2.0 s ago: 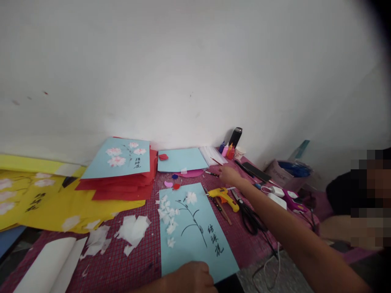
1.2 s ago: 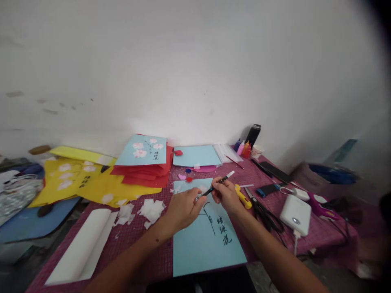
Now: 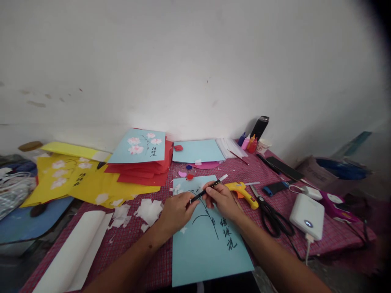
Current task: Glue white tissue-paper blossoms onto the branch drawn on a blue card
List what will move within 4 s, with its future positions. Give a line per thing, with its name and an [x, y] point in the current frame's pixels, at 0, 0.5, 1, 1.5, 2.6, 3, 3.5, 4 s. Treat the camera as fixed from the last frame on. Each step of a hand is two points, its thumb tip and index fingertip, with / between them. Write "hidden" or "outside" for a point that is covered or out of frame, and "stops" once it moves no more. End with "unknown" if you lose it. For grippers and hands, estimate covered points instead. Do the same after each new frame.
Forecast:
black brush pen with white end: [211, 187] [214, 187] [235, 179] [210, 192] [209, 193] [208, 194] [209, 193] hidden
black pen cap: [195, 199] [199, 198] [182, 186] [177, 183] [181, 183] stops
left hand: [197, 202]/[193, 202] [197, 202]/[196, 206] [185, 189]/[184, 191] [180, 183]/[181, 190] [183, 185]/[182, 191] stops
right hand: [207, 187]/[204, 192] [203, 192]/[203, 197] [221, 178]/[222, 181] [203, 193]/[202, 190] [203, 194]/[201, 193] [202, 196]/[200, 194] [203, 193]/[202, 190] unknown

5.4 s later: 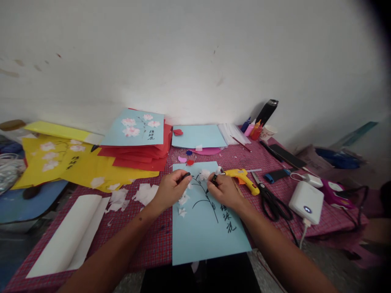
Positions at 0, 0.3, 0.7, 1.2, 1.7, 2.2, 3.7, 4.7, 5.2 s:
black brush pen with white end: [216, 177] [216, 177] [218, 177] [225, 172] [225, 171] [216, 176] [236, 159] stops
black pen cap: [185, 177] [184, 177] [186, 176] [187, 177] [189, 182] [197, 183] [246, 159] stops
left hand: [190, 178]/[189, 182] [191, 178]/[189, 181] [190, 177]/[189, 181] [190, 180]/[193, 177] [193, 184]/[196, 180] [196, 186]/[200, 183] [157, 157]/[152, 174] [191, 191]/[194, 183] [191, 194]/[187, 194]
right hand: [210, 183]/[211, 188] [211, 182]/[212, 187] [212, 180]/[213, 185] [216, 173]/[215, 174] [219, 171]/[219, 171] [210, 178]/[209, 178] [231, 174]/[237, 186] [222, 184]/[232, 195] [221, 185]/[230, 195]

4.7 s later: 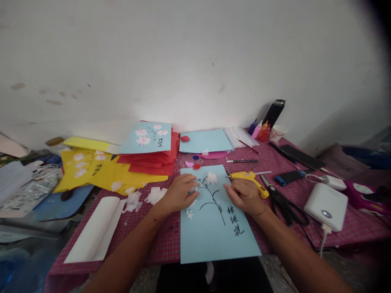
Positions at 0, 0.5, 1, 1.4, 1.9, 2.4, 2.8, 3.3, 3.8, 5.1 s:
white tissue-paper blossom: hidden hidden hidden hidden hidden hidden [184, 172] [188, 177] [196, 183] hidden
left hand: [197, 193]/[200, 185] [197, 195]/[194, 196] [199, 206]/[201, 200] [185, 198]/[186, 200] [182, 179]/[185, 174] [185, 178]/[187, 181] [182, 173]/[183, 170] [190, 177]/[188, 175] [196, 183]/[196, 180] [185, 192]/[190, 190]
right hand: [227, 186]/[237, 196] [226, 186]/[235, 196] [226, 186]/[235, 196] [225, 186]/[234, 196] [225, 187]/[234, 197] [224, 187]/[234, 197] [224, 186]/[234, 196] [213, 187]/[217, 189] [198, 189]/[199, 188] [193, 214]/[195, 214]

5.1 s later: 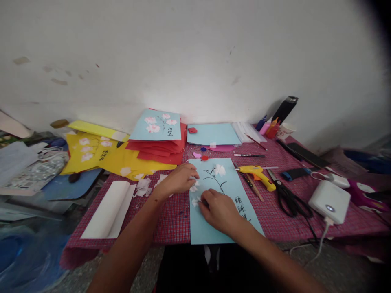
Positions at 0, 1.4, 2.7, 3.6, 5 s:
left hand: [195, 181]/[199, 180] [206, 172]/[207, 170] [207, 172]/[205, 177] [204, 172]/[204, 175] [206, 171]/[208, 171]
right hand: [203, 202]/[204, 202] [208, 170]/[209, 174] [208, 174]/[208, 175] [209, 174]/[206, 174] [210, 170]/[210, 171]

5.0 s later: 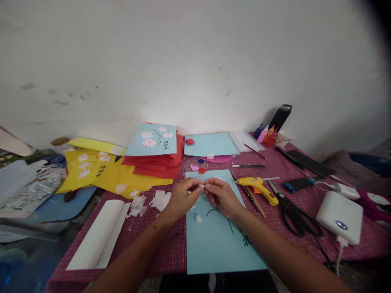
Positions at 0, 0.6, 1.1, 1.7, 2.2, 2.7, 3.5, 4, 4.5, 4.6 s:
yellow hot glue gun: [257, 184] [257, 184] [257, 184] [256, 184] [265, 178] [232, 180] [250, 177] [218, 188] [211, 188] [211, 188]
white tissue-paper blossom: [202, 187] [202, 187] [202, 190] [203, 186] [203, 198] hidden hidden hidden hidden hidden
left hand: [202, 187]/[204, 187] [204, 190]/[205, 183] [204, 190]/[205, 188] [201, 189]/[203, 189] [199, 200]/[203, 202] [190, 201]/[194, 202] [192, 203]/[197, 205] [187, 197]/[190, 198] [189, 193]/[192, 195] [189, 194]/[192, 196]
right hand: [206, 186]/[206, 187] [204, 189]/[206, 190] [204, 190]/[206, 191] [261, 189]/[260, 188] [267, 191]/[269, 185] [230, 188]/[240, 185] [246, 185]/[255, 188] [223, 196]/[229, 189] [222, 194]/[224, 189] [222, 194]/[224, 189]

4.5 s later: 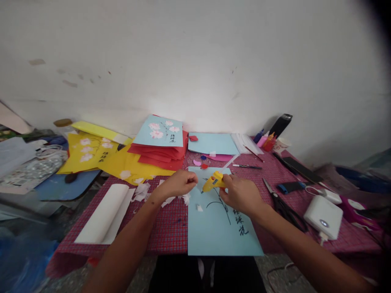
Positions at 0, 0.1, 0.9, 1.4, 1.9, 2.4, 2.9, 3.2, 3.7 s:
yellow hot glue gun: [215, 181] [215, 181] [216, 180] [241, 177] [251, 179] [260, 180] stops
left hand: [193, 184]/[196, 186] [193, 184]/[196, 187] [194, 184]/[196, 187] [195, 185]/[198, 188] [201, 189]/[204, 192] [204, 190]/[206, 194] [204, 191]/[206, 194] [202, 189]/[207, 189] [195, 190]/[207, 193]
right hand: [223, 187]/[226, 183] [224, 187]/[226, 183] [226, 187]/[226, 182] [238, 186]/[243, 188] unknown

